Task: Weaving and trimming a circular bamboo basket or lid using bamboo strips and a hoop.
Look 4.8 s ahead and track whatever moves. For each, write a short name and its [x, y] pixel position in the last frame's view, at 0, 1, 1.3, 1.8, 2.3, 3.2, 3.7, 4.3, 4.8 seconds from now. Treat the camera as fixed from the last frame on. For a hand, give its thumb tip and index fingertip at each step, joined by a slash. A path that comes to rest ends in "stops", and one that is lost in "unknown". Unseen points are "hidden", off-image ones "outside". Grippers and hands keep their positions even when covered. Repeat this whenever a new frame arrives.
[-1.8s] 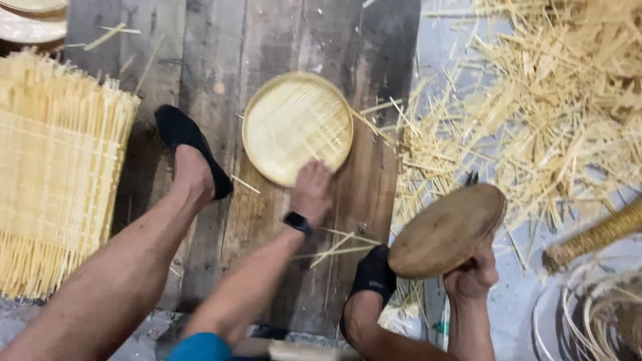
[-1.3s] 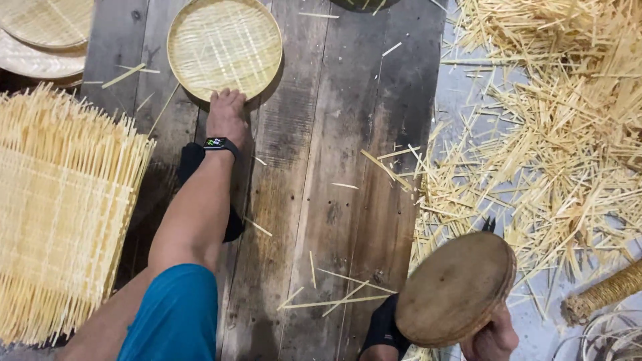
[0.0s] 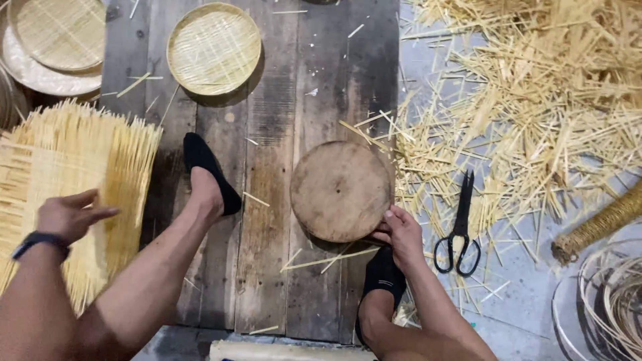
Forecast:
woven bamboo mat: [66, 196] [343, 190] [345, 190] [345, 175] [360, 168] [352, 169] [354, 168] [354, 175] [339, 186]
bundle of bamboo hoops: [612, 299] [612, 299] [612, 299] [612, 299] outside outside [586, 294] [561, 295] [561, 295]
single bamboo hoop: hidden hidden hidden hidden hidden hidden hidden outside [470, 294]
left hand: [147, 206]/[132, 194] [323, 213]/[294, 186] [328, 216]/[303, 189] [342, 234]/[361, 203] [356, 238]/[368, 200] [349, 237]/[366, 199] [352, 238]/[370, 202] [354, 231]/[370, 200] [439, 197]/[449, 196]
right hand: [388, 214]/[384, 212] [411, 220]/[422, 212] [379, 226]/[400, 205] [385, 219]/[407, 198] outside [629, 314]/[631, 303] [563, 350]/[569, 334] [596, 320]/[599, 314] [542, 217]/[543, 191]

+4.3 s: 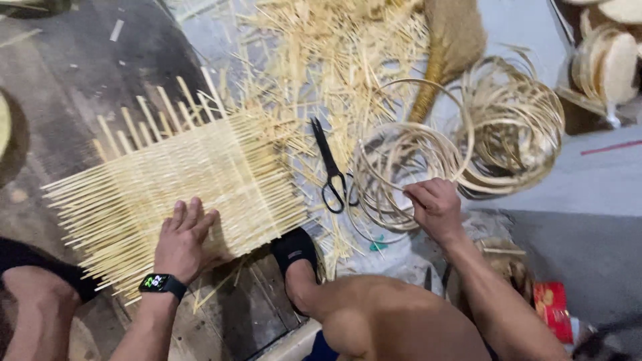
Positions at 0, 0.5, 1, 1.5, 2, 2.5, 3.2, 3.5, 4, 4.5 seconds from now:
woven bamboo mat: [183, 193] [174, 211] stops
single bamboo hoop: [416, 135] [282, 244] [241, 317] [108, 198] [165, 243] [153, 213] [181, 217] [181, 209] [189, 206] [193, 207]
left hand: [218, 244]/[214, 206] [204, 177]/[222, 169] [61, 221]/[132, 273] outside/[10, 258] [36, 222]/[44, 252] [23, 236]/[60, 233] [113, 242]/[101, 235] [119, 236]/[107, 231] [134, 232]/[125, 232] [137, 232]/[129, 230]
right hand: [411, 192]/[409, 187] [280, 148]/[261, 126] [136, 280]/[140, 273] [224, 124]/[200, 166] [206, 147]/[231, 183] [226, 143]/[222, 172] [235, 185]/[238, 177] [236, 181]/[242, 174] [237, 175]/[241, 169] [241, 176]/[245, 173]

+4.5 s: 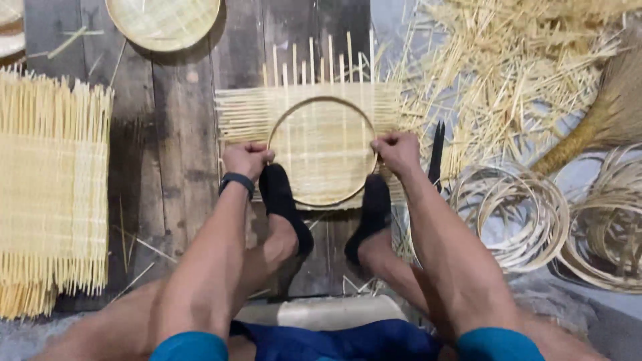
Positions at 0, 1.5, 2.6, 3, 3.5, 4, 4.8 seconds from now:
round wooden mold: hidden hidden hidden hidden hidden [359, 95] [319, 129]
woven bamboo mat: [316, 144] [330, 132] [321, 148] [313, 139] [316, 146] [355, 76] [318, 121]
single bamboo hoop: [322, 151] [337, 145] [327, 155] [319, 144] [319, 149] [361, 79] [323, 125]
black scissors: [436, 162] [436, 162] [436, 162] [436, 162] [436, 162] [436, 162] [422, 170]
left hand: [271, 150]/[266, 146] [328, 89]/[326, 86] [324, 90]/[313, 102] [285, 90]/[279, 91] [281, 98]/[282, 112] [354, 80]/[321, 73] [341, 138]/[329, 94]
right hand: [374, 143]/[378, 143] [331, 132]/[329, 118] [353, 96]/[357, 105] [292, 88]/[300, 88] [307, 95]/[313, 82] [522, 146]/[521, 145] [409, 189]/[432, 184]

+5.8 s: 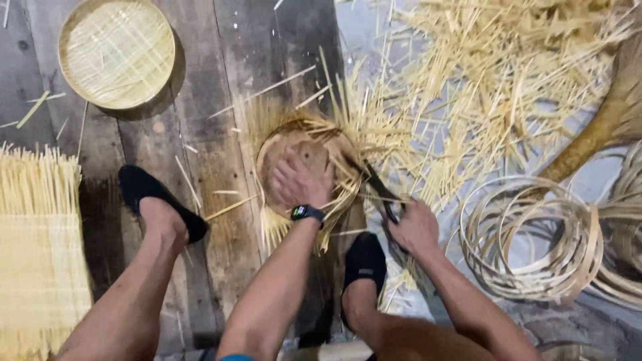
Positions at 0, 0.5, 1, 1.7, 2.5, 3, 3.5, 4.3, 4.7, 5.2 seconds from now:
round wooden mold: [307, 170] [309, 177] [311, 181] [306, 188] [309, 192] [306, 190] [306, 191] [309, 197] [302, 195] [306, 202]
woven bamboo mat: [305, 168] [308, 175] [308, 179] [301, 186] [304, 192] [302, 189] [302, 191] [306, 194] [300, 193] [305, 199]
single bamboo hoop: [307, 170] [309, 177] [311, 181] [306, 188] [309, 192] [306, 190] [306, 191] [309, 197] [302, 195] [306, 202]
black scissors: [381, 191] [366, 159] [358, 154] [367, 157] [391, 177] [365, 174] [353, 160] [337, 158] [340, 163] [352, 163]
left hand: [332, 166]/[286, 147] [330, 173]/[286, 154] [326, 185]/[292, 156] [340, 204]/[316, 164] [340, 216]/[320, 166] [337, 199]/[308, 165] [334, 209]/[316, 172] [314, 235]/[332, 197] [319, 211]/[280, 171] [316, 221]/[302, 174]
right hand: [383, 217]/[404, 206] [379, 177]/[402, 165] [377, 169]/[395, 162] [387, 167]/[401, 158] [387, 196]/[407, 199] [387, 184]/[398, 185] [376, 172]/[392, 162] [369, 169]/[375, 158] [369, 174]/[377, 155] [366, 175]/[381, 158]

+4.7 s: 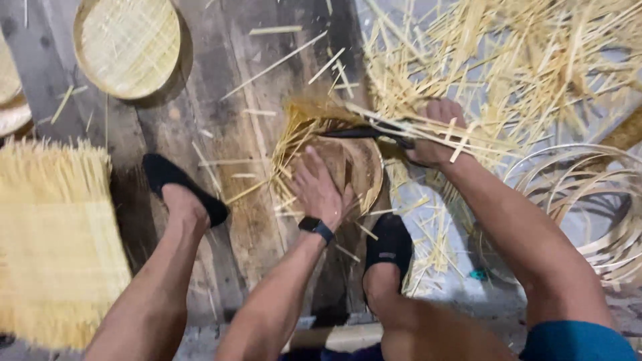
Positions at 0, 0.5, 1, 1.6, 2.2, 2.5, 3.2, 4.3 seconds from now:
round wooden mold: [330, 170] [335, 178] [335, 179] [336, 178] [335, 176] [335, 180] [335, 181] [328, 187]
woven bamboo mat: [328, 168] [333, 175] [334, 177] [335, 176] [335, 176] [335, 180] [335, 181] [328, 187]
single bamboo hoop: [330, 170] [335, 178] [335, 179] [336, 178] [335, 176] [335, 180] [335, 181] [328, 187]
black scissors: [373, 131] [388, 131] [405, 133] [408, 142] [398, 136] [398, 137] [381, 139] [369, 136]
left hand: [350, 186]/[305, 147] [347, 198]/[329, 148] [345, 206]/[339, 150] [345, 204]/[338, 149] [370, 187]/[335, 154] [365, 200]/[343, 160] [362, 210]/[353, 171] [342, 221]/[349, 189]
right hand: [408, 142]/[418, 120] [405, 143]/[423, 122] [424, 160]/[442, 130] [429, 153]/[443, 148] [421, 147]/[440, 134] [429, 141]/[437, 131] [414, 154]/[427, 128] [404, 142]/[401, 120]

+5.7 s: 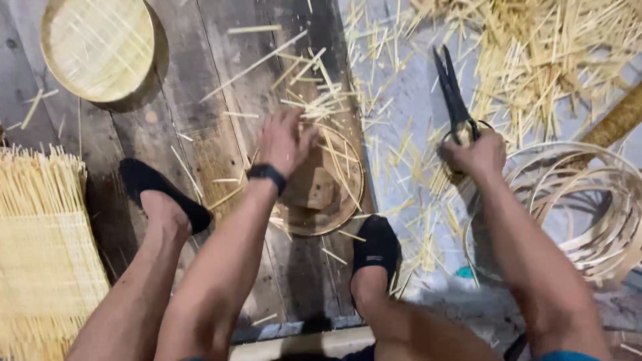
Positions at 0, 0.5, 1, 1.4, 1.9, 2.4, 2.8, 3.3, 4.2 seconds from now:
round wooden mold: [309, 178] [314, 185] [312, 182] [311, 179] [311, 175] [320, 170] [316, 170] [312, 173] [391, 192]
woven bamboo mat: [309, 178] [314, 185] [312, 182] [311, 179] [311, 175] [320, 170] [316, 170] [301, 160] [314, 147]
single bamboo hoop: [309, 178] [314, 185] [312, 182] [311, 179] [311, 175] [320, 170] [316, 170] [303, 170] [314, 147]
black scissors: [456, 108] [461, 123] stops
left hand: [314, 130]/[302, 111] [356, 145]/[337, 130] [295, 119]/[289, 115] [276, 145]/[266, 144] [260, 181]/[260, 188] [286, 200]/[295, 198] [313, 213]/[317, 204] [279, 194]/[274, 169] [249, 145]/[265, 164]
right hand: [446, 145]/[471, 142] [364, 183]/[368, 183] [359, 188]/[378, 179] [356, 198]/[378, 199] [360, 199]/[372, 203] [366, 198]/[366, 201] [363, 201]/[359, 197] [319, 207]/[361, 134] [394, 186]/[412, 151]

